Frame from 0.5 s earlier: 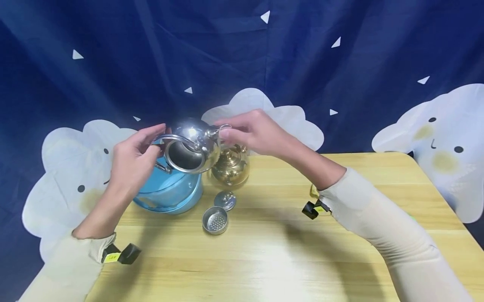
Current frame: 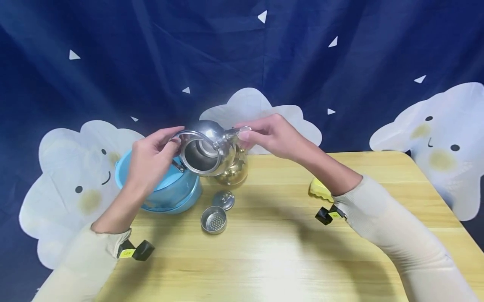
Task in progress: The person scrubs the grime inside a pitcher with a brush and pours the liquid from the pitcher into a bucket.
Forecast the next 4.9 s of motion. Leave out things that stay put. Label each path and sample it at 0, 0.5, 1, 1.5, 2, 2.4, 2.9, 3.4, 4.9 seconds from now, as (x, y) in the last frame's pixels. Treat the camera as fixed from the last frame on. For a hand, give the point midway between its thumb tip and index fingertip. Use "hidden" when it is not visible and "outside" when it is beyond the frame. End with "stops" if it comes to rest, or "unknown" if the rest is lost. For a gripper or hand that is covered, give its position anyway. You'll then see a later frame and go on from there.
silver metal teapot: (206, 148) (220, 152) (238, 157) (256, 163) (270, 169) (277, 170) (284, 171) (286, 171) (290, 169)
left hand: (178, 131) (196, 135) (218, 140) (238, 147) (253, 155) (261, 152) (268, 151) (274, 151) (275, 155)
right hand: (236, 133) (252, 139) (269, 143) (285, 148) (297, 152) (302, 156) (307, 157) (311, 158) (315, 159)

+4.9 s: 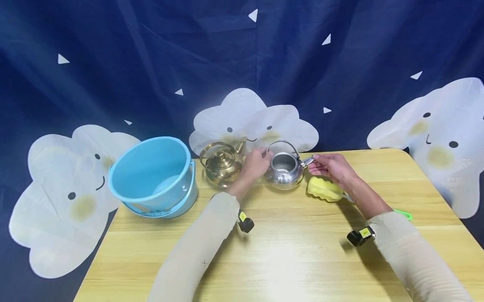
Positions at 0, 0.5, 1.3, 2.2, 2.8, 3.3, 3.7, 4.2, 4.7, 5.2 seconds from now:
gold metal teapot: (222, 169) (222, 169) (222, 169) (222, 169) (222, 169) (222, 169) (222, 169) (227, 175) (225, 177) (224, 181)
left hand: (271, 155) (269, 153) (264, 156) (230, 160) (214, 168) (207, 163) (202, 163) (201, 166) (204, 166) (206, 169)
right hand: (311, 159) (312, 158) (320, 154) (316, 146) (294, 140) (270, 145) (251, 148) (232, 153) (223, 155) (221, 157)

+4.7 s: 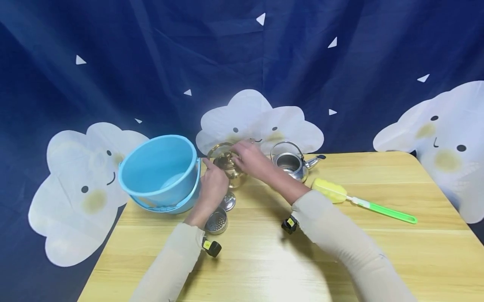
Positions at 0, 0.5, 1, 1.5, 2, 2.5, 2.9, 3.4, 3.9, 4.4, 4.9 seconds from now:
gold metal teapot: (231, 171) (231, 175) (233, 178) (235, 184) (237, 190) (239, 197) (240, 204) (244, 212) (248, 220) (250, 227) (252, 227)
gold teapot lid: (226, 161) (227, 164) (228, 167) (231, 173) (233, 176) (235, 181) (236, 187) (240, 194) (243, 201) (246, 207) (250, 206)
left hand: (210, 165) (212, 167) (213, 169) (215, 173) (216, 176) (218, 180) (221, 186) (225, 202) (227, 212) (227, 216) (231, 208)
right hand: (229, 154) (227, 156) (229, 161) (232, 166) (233, 170) (235, 174) (236, 180) (239, 187) (241, 196) (244, 202) (250, 202)

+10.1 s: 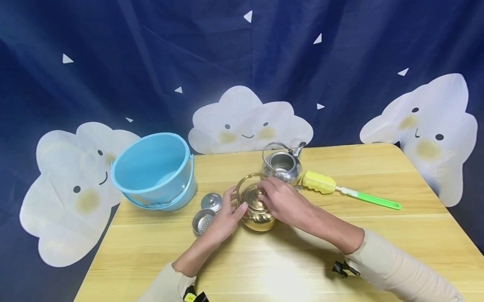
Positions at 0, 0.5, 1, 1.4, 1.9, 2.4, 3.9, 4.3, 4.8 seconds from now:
gold teapot lid: (257, 198) (257, 198) (258, 197) (262, 195) (273, 188) (295, 183) (318, 200) (317, 203) (313, 207)
right hand: (257, 192) (257, 192) (258, 191) (263, 187) (276, 182) (299, 177) (322, 196) (320, 199) (316, 200)

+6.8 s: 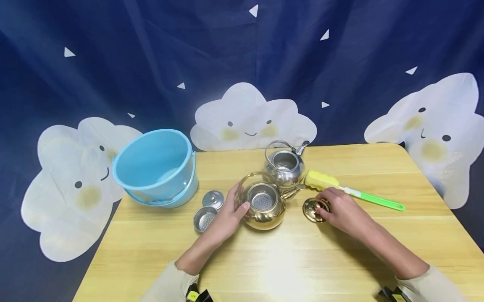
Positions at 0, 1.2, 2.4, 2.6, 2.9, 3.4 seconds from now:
right hand: (317, 204) (288, 198) (261, 213) (261, 214) (261, 215) (261, 210)

